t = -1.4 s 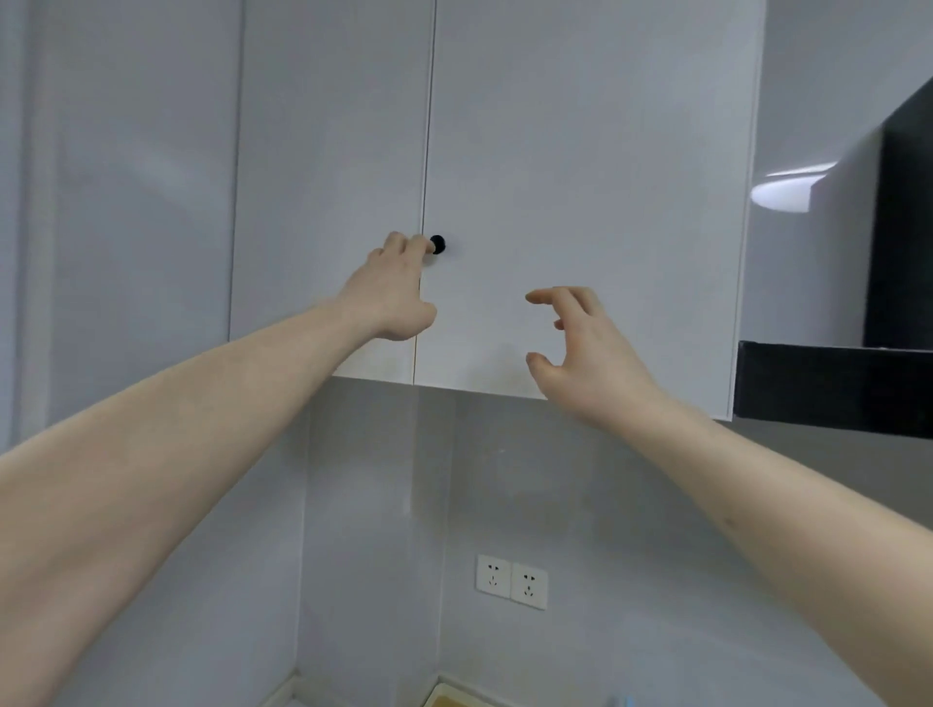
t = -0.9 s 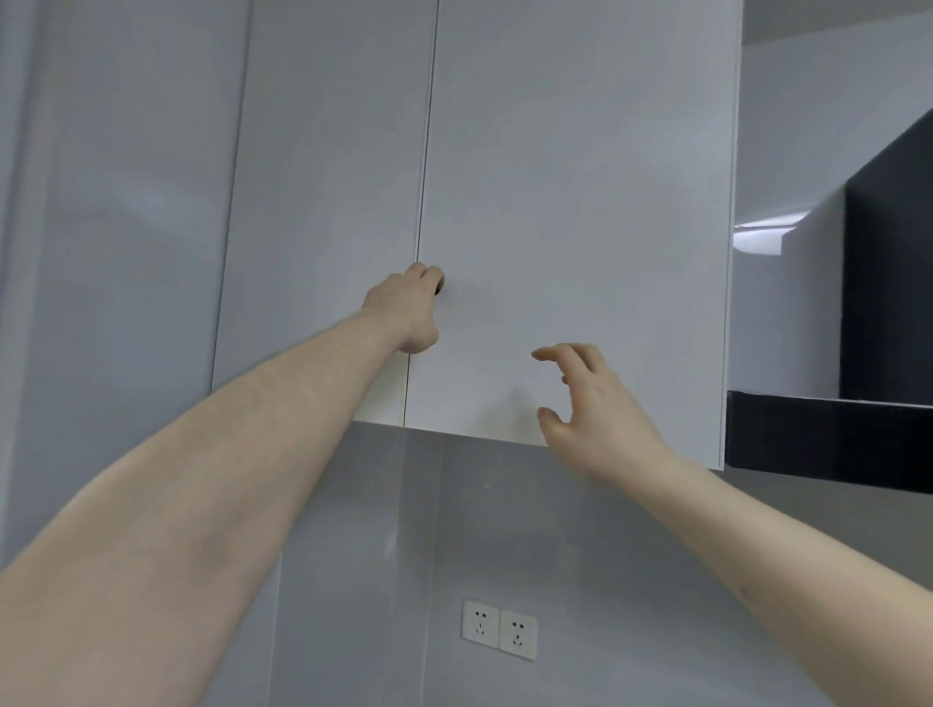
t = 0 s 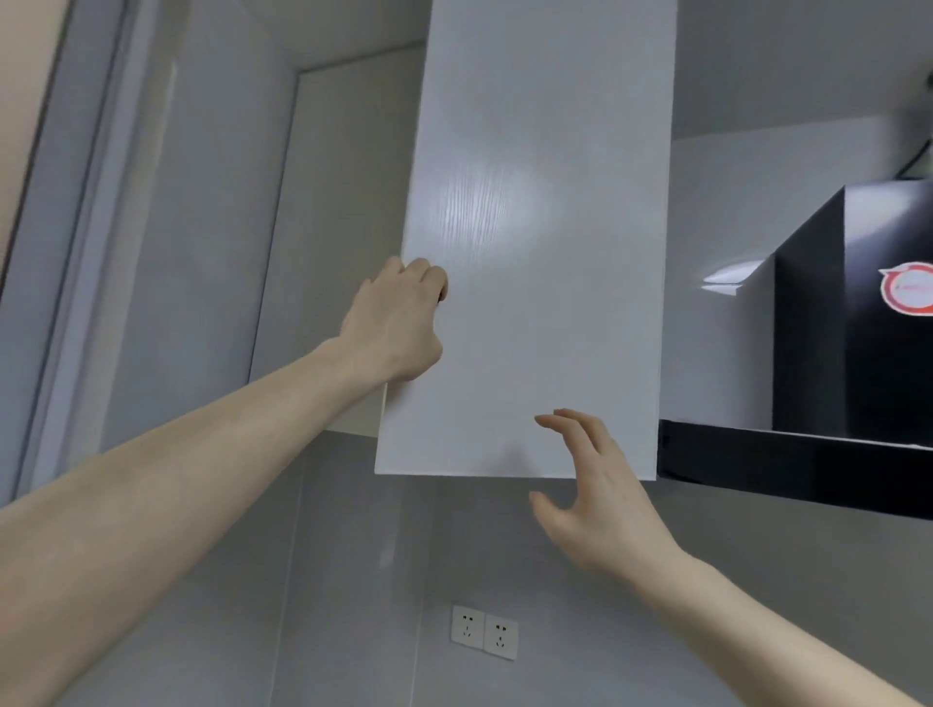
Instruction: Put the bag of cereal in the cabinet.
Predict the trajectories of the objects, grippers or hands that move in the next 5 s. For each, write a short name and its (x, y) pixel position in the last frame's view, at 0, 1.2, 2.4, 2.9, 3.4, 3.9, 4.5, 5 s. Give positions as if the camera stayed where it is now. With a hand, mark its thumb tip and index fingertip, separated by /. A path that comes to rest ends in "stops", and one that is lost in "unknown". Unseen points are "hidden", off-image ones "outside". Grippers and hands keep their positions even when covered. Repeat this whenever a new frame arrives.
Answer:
white cabinet door with black knob: (536, 241) (673, 351) stops
clear plastic bag of cereal: hidden outside outside outside outside (402, 513) (460, 408) (489, 384)
left hand: (409, 321)/(435, 295) (417, 651)/(454, 644) outside outside (352, 673)/(349, 678) (396, 450)/(388, 459) (456, 347)/(458, 354) (475, 336)/(473, 343)
right hand: (540, 488)/(538, 416) outside/(713, 599) outside outside (410, 668)/(409, 675) (449, 447)/(447, 455) (508, 359)/(504, 361) (541, 418)/(541, 405)

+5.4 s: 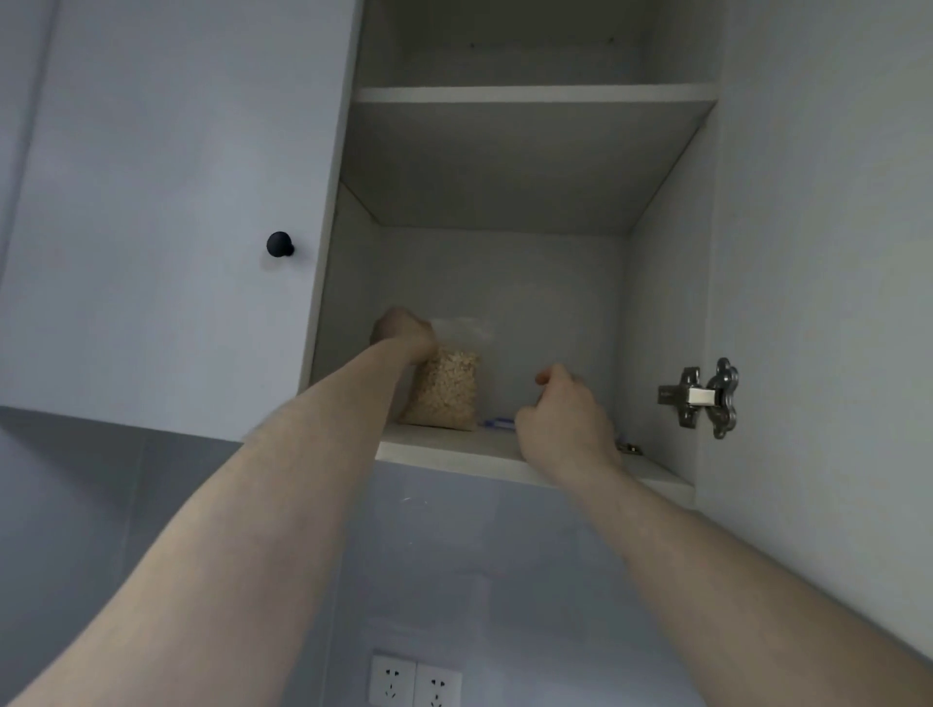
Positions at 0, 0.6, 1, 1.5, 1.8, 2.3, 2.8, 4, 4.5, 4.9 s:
clear plastic bag of cereal: (445, 382) (449, 398) (447, 411) (427, 427) stops
cereal jar with cartoon lid: outside outside outside outside outside outside outside outside outside (331, 509)
left hand: (426, 328)/(419, 333) (450, 393)/(429, 398) (432, 401)/(410, 406) (335, 575)/(373, 551) outside outside outside outside outside/(229, 666) (306, 419)/(341, 382)
right hand: (535, 407)/(542, 374) (534, 407)/(540, 375) (532, 413)/(533, 379) (442, 569)/(424, 535) outside outside outside outside outside/(318, 656) (359, 450)/(389, 398)

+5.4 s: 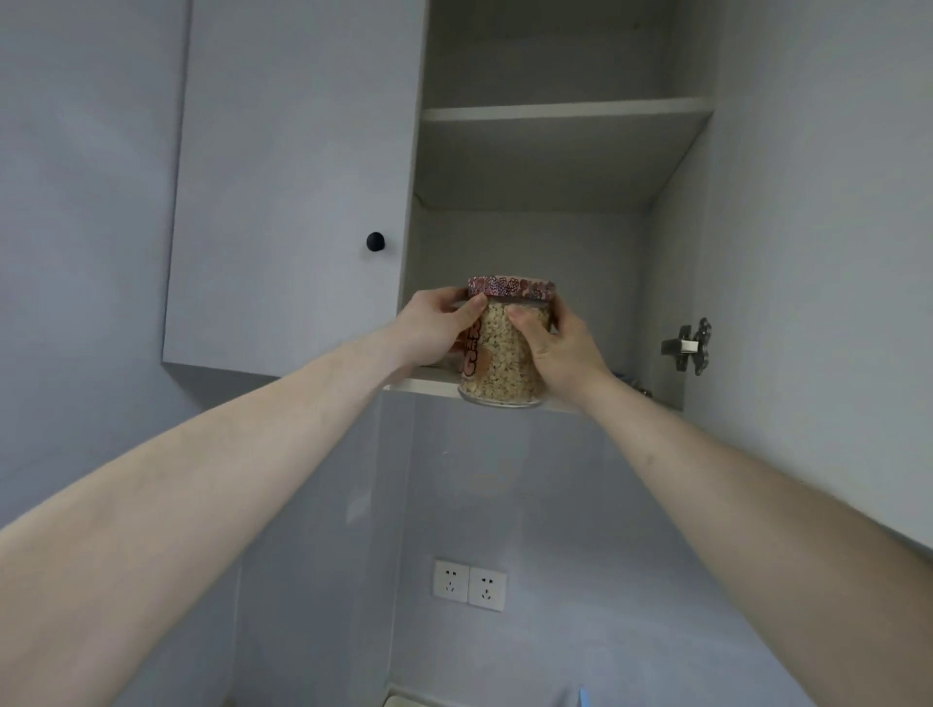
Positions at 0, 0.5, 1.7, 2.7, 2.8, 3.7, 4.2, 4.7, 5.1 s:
cereal jar with cartoon lid: (506, 341) (530, 331) (553, 342) hidden hidden hidden (552, 349) stops
clear plastic bag of cereal: outside outside outside outside outside outside outside (421, 635) (463, 506)
left hand: (482, 297)/(485, 298) (506, 291)/(512, 292) (495, 349)/(519, 330) outside outside outside outside (416, 534)/(419, 533) (442, 414)/(442, 418)
right hand: (505, 305)/(512, 297) (530, 297)/(540, 293) (556, 355)/(579, 344) outside outside outside outside (457, 573)/(452, 576) (494, 418)/(486, 438)

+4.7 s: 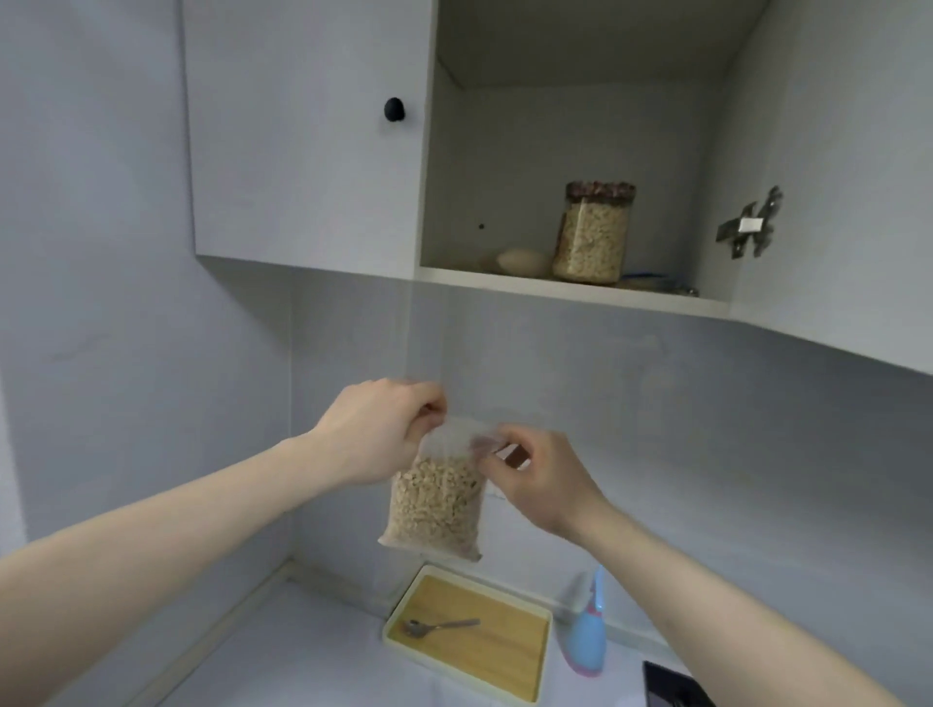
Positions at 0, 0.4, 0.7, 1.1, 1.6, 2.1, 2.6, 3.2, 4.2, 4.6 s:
clear plastic bag of cereal: (437, 496) (481, 383) (510, 315) (522, 224) (521, 194) (525, 227) (525, 233) (531, 240) (586, 211) hidden
left hand: (436, 411)/(440, 412) (463, 293)/(462, 297) (459, 237)/(459, 243) (483, 127)/(483, 135) (500, 99)/(499, 104) (497, 165)/(504, 162) (516, 205)/(483, 181) (505, 220)/(498, 214) (525, 335)/(543, 290) unknown
right hand: (476, 448)/(472, 452) (518, 298)/(509, 320) (548, 220)/(539, 256) (574, 131)/(567, 168) (583, 116)/(568, 144) (575, 167)/(564, 190) (584, 204)/(583, 189) (581, 254)/(588, 213) (639, 427)/(625, 360) outside

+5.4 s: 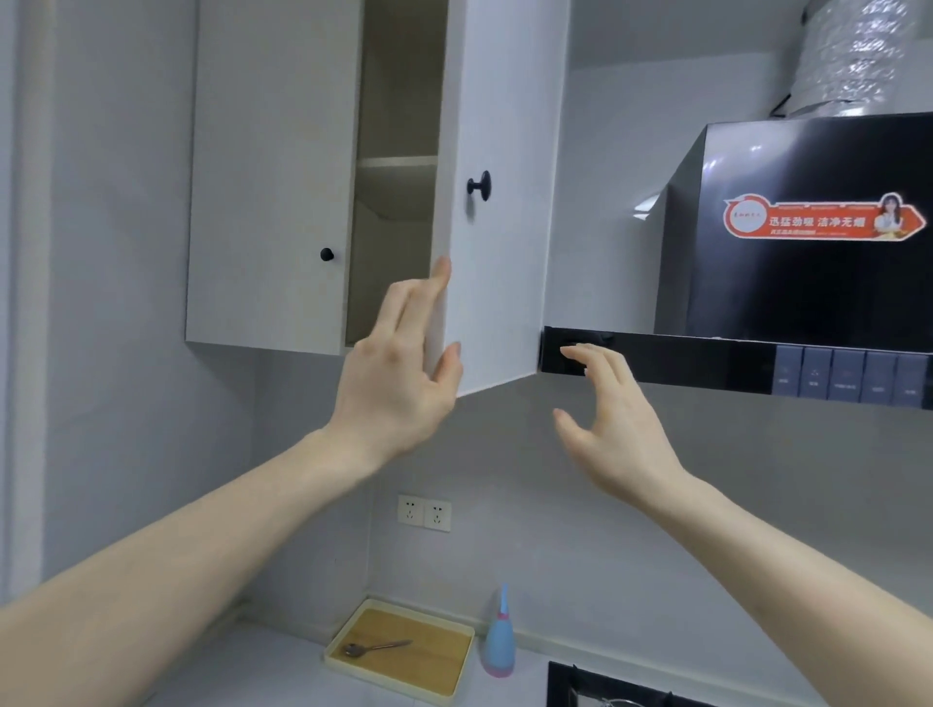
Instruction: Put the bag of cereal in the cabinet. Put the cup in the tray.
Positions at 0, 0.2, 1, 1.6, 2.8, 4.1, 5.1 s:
white cabinet door with black knob: (503, 197) (461, 209) (454, 241) (462, 259) hidden hidden hidden
left hand: (453, 348)/(441, 264) (370, 341)/(355, 264) (352, 356)/(341, 304) (370, 393)/(377, 337) unknown
right hand: (563, 408)/(568, 348) (516, 395)/(518, 334) (475, 399)/(471, 343) (480, 412)/(477, 354) outside unknown

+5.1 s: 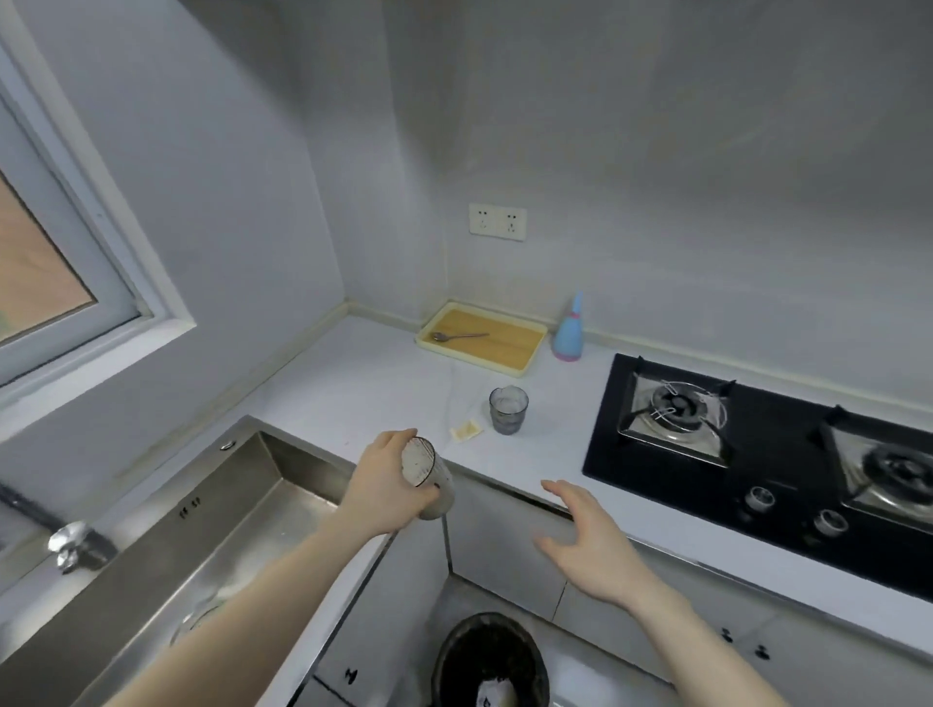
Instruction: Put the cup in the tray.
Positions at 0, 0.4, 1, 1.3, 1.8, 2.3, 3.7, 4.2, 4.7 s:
gray glass cup with handle: (427, 475) (452, 402) (470, 385) (471, 383) (467, 392) stops
left hand: (433, 488)/(412, 432) (461, 406)/(445, 372) (481, 392)/(469, 368) (481, 392)/(474, 364) (685, 467)/(694, 432) (927, 569)/outside outside outside (932, 576)/(891, 520)
right hand: (539, 535)/(544, 482) (544, 464)/(556, 431) (552, 457)/(570, 434) (581, 468)/(602, 443) (799, 566)/(814, 524) outside outside outside outside

